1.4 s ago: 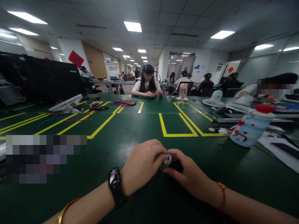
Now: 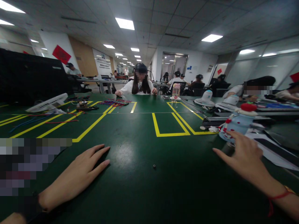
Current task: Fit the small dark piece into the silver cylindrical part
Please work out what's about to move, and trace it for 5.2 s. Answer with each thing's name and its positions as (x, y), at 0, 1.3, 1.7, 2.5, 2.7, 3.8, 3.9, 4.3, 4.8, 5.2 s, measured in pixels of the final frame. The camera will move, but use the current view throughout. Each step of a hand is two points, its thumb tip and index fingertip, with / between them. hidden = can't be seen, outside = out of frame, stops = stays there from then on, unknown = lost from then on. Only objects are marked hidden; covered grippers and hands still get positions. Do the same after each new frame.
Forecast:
silver cylindrical part: hidden (229, 150) (200, 146) (163, 160) (163, 159) (230, 148) stops
small dark piece: (154, 166) hidden hidden (163, 155) (162, 157) (154, 167) (154, 167) hidden hidden hidden
left hand: (105, 161)/(109, 147) (106, 162)/(109, 147) (107, 162)/(110, 146) (162, 149)/(165, 153) (156, 149)/(158, 153) (105, 166)/(110, 149) (107, 166)/(113, 149) unknown
right hand: (215, 150)/(223, 136) (234, 142)/(230, 137) (202, 145)/(197, 134) (162, 171)/(161, 156) (163, 171)/(161, 156) (225, 150)/(232, 138) (211, 153)/(218, 135) (167, 159)/(164, 159) (237, 141)/(237, 143) (233, 142)/(234, 144)

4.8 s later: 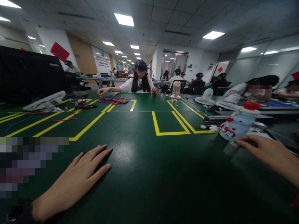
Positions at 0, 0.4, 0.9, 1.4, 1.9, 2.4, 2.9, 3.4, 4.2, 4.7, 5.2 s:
silver cylindrical part: (231, 148) (231, 148) (188, 149) (161, 158) (162, 158) (164, 160) (227, 149) (228, 150) (228, 150) (228, 150) (221, 150)
small dark piece: hidden hidden hidden (161, 154) (161, 154) (158, 160) (154, 166) hidden hidden hidden hidden
left hand: (106, 166)/(112, 148) (105, 167)/(111, 149) (105, 167)/(111, 149) (153, 159)/(157, 152) (159, 149)/(162, 154) (155, 165)/(158, 164) (104, 166)/(110, 151) stops
right hand: (239, 140)/(239, 143) (235, 141)/(235, 143) (192, 151)/(185, 139) (162, 170)/(161, 154) (162, 170)/(160, 153) (165, 172)/(159, 150) (223, 150)/(226, 142) (154, 171)/(151, 165) (234, 140)/(232, 141) (234, 144)/(228, 142) (223, 149)/(218, 140)

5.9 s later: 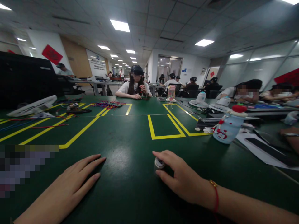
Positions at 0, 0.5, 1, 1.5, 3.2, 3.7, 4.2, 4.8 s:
silver cylindrical part: (159, 166) (159, 164) (159, 164) (159, 165) (220, 150) (220, 150) (220, 150) (161, 164)
small dark piece: hidden (159, 160) (160, 160) hidden hidden (222, 140) (198, 148) (160, 160)
left hand: (95, 177)/(102, 159) (148, 167)/(152, 160) (156, 155)/(159, 160) (148, 168)/(151, 169) (100, 169)/(104, 154) unknown
right hand: (160, 172)/(153, 152) (157, 176)/(156, 158) (158, 175)/(155, 159) (159, 177)/(157, 155) (211, 136)/(205, 132) (226, 142)/(221, 136) (225, 149)/(222, 138) (162, 172)/(157, 159)

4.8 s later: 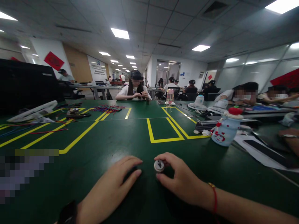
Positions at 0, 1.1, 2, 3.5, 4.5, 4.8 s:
silver cylindrical part: (159, 168) (189, 154) (223, 154) (154, 169) (159, 168) (206, 150)
small dark piece: (159, 164) (147, 175) hidden (156, 163) (142, 175) (142, 175)
left hand: (140, 170)/(145, 162) (138, 169)/(143, 164) (106, 172)/(113, 159) (113, 171)/(118, 161) (139, 170)/(144, 164) (103, 169)/(109, 159)
right hand: (161, 175)/(156, 162) (187, 159)/(187, 147) (164, 172)/(162, 173) (155, 180)/(152, 156) (160, 176)/(157, 162) (203, 151)/(206, 144)

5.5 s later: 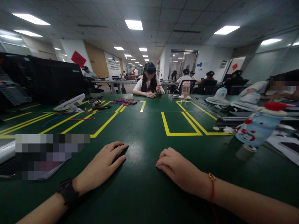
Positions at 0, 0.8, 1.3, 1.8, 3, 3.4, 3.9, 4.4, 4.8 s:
silver cylindrical part: (246, 152) (246, 152) (246, 152) (212, 146) (171, 158) (216, 145) (234, 148) stops
left hand: (124, 156)/(129, 146) (123, 158)/(127, 145) (123, 157)/(127, 145) (124, 157)/(128, 145) (163, 164)/(168, 163) (134, 156)/(139, 150) (127, 153)/(130, 153) stops
right hand: (160, 167)/(155, 168) (254, 143)/(250, 138) (251, 142)/(245, 138) (218, 146)/(210, 136) (173, 170)/(168, 149) (213, 148)/(215, 137) (184, 162)/(177, 153) (233, 139)/(230, 137) (241, 138)/(238, 140)

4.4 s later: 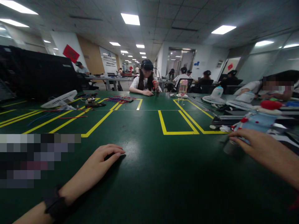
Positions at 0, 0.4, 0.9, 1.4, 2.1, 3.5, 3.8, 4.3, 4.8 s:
silver cylindrical part: (230, 147) (230, 147) (230, 147) (191, 151) (164, 161) (232, 149) (232, 149) (232, 149) (216, 144)
left hand: (123, 154)/(126, 153) (122, 155)/(124, 153) (122, 156)/(124, 154) (123, 155)/(126, 154) (165, 154)/(169, 157) (126, 154)/(128, 154) (127, 154)/(129, 154) stops
right hand: (230, 138)/(227, 136) (238, 137)/(235, 139) (238, 139)/(233, 140) (196, 150)/(187, 138) (163, 173)/(160, 155) (160, 172)/(156, 164) (216, 138)/(213, 136) (238, 140)/(237, 141) (221, 146)/(217, 137)

